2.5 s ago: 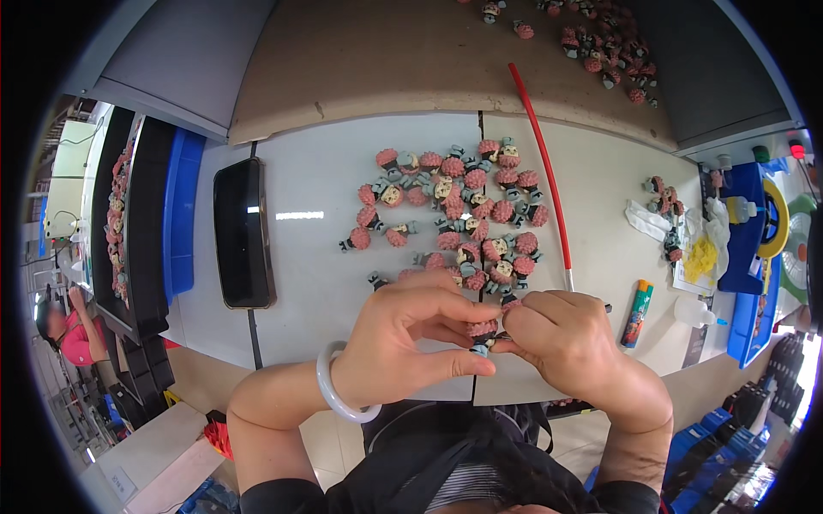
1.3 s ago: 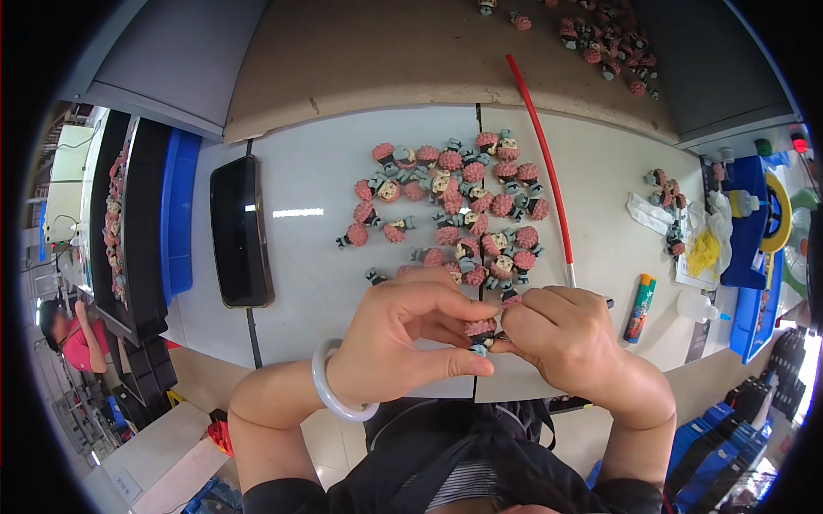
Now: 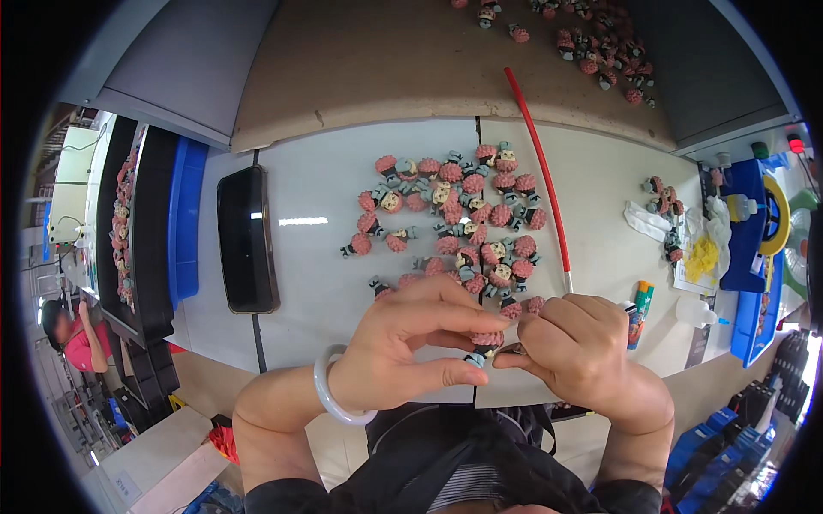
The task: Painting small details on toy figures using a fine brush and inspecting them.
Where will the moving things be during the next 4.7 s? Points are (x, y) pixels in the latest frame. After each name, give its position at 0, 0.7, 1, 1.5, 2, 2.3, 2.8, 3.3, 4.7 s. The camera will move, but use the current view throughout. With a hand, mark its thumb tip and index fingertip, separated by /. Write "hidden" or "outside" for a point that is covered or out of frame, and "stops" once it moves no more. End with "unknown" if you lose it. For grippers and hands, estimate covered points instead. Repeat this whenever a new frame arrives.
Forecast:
small pink-haired toy figure: (485, 346) (480, 341) (479, 342) (478, 341) (480, 347) (478, 346) (482, 336) (466, 354) (513, 346)
black craft knife: (513, 348) (507, 335) (507, 337) (505, 337) (507, 343) (505, 344) (581, 197) (603, 197) (603, 197)
left hand: (480, 389)/(498, 322) (480, 379)/(490, 316) (476, 383)/(490, 319) (480, 379)/(488, 314) (478, 393)/(490, 325) (478, 394)/(489, 325) (477, 361)/(495, 322) (464, 359)/(469, 336) (504, 380)/(519, 327)
right hand: (497, 358)/(540, 340) (495, 354)/(528, 330) (496, 354)/(527, 330) (494, 353)/(522, 327) (496, 361)/(531, 336) (494, 362)/(530, 339) (598, 214)/(608, 174) (768, 280)/(768, 276) (740, 372)/(769, 345)

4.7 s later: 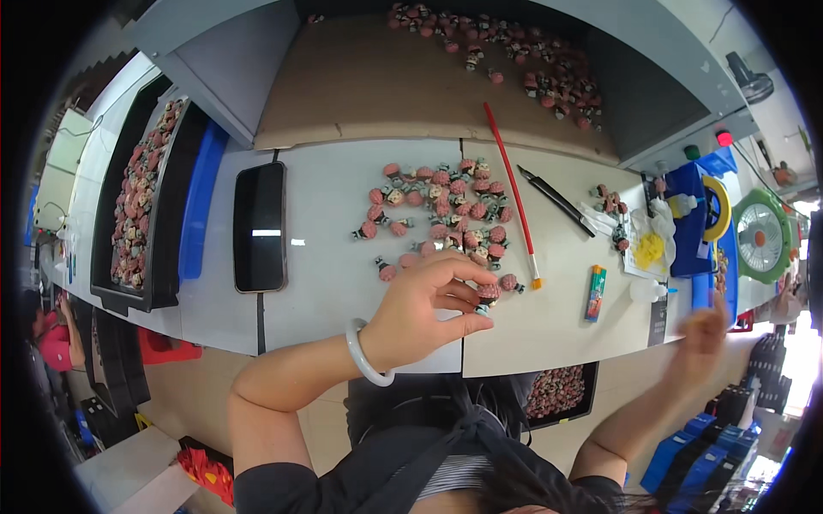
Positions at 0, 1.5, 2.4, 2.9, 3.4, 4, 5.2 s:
small pink-haired toy figure: (487, 297) hidden (465, 275) (467, 276) (477, 289) (477, 290) (470, 284)
left hand: (484, 328)/(491, 281) (461, 282)/(474, 262) (453, 282)/(454, 268) (452, 292)/(459, 266) (468, 320)/(471, 266) (472, 321)/(471, 267) (460, 310)/(456, 238)
right hand: (689, 318)/(711, 291) (702, 260)/(716, 252) (480, 286)/(480, 268) (488, 272)/(485, 255) (484, 304)/(482, 267) (484, 304)/(479, 269) (489, 297)/(468, 262)

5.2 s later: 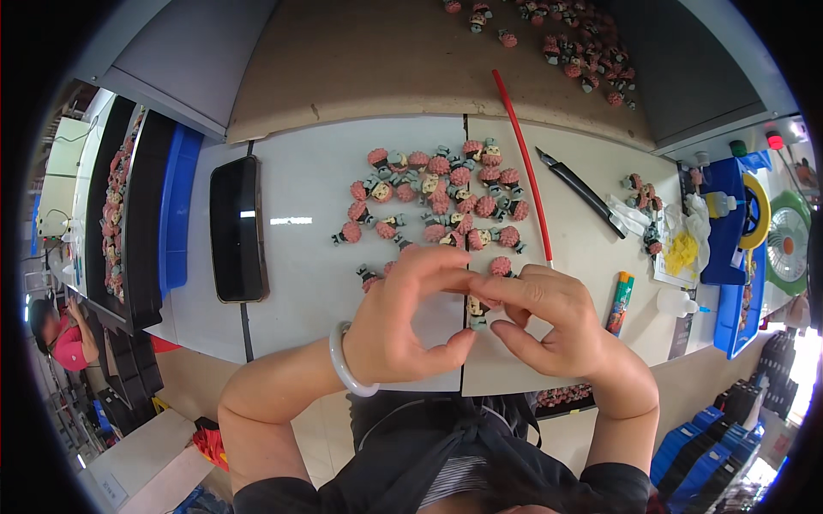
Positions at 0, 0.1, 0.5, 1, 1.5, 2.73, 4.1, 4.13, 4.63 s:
black craft knife: (581, 191) (581, 191) (581, 191) (581, 191) (582, 188) (502, 312) stops
left hand: (466, 335)/(465, 251) (464, 340)/(464, 243) (469, 348)/(478, 245) (474, 354)/(479, 251) (475, 335)/(483, 279) (477, 346)/(468, 288) (472, 351)/(470, 297) stops
right hand: (503, 321)/(479, 283) (499, 319)/(480, 282) (493, 332)/(480, 285) (491, 336)/(476, 286) (586, 192)/(586, 170) (484, 332)/(506, 305) (482, 338)/(504, 303) stops

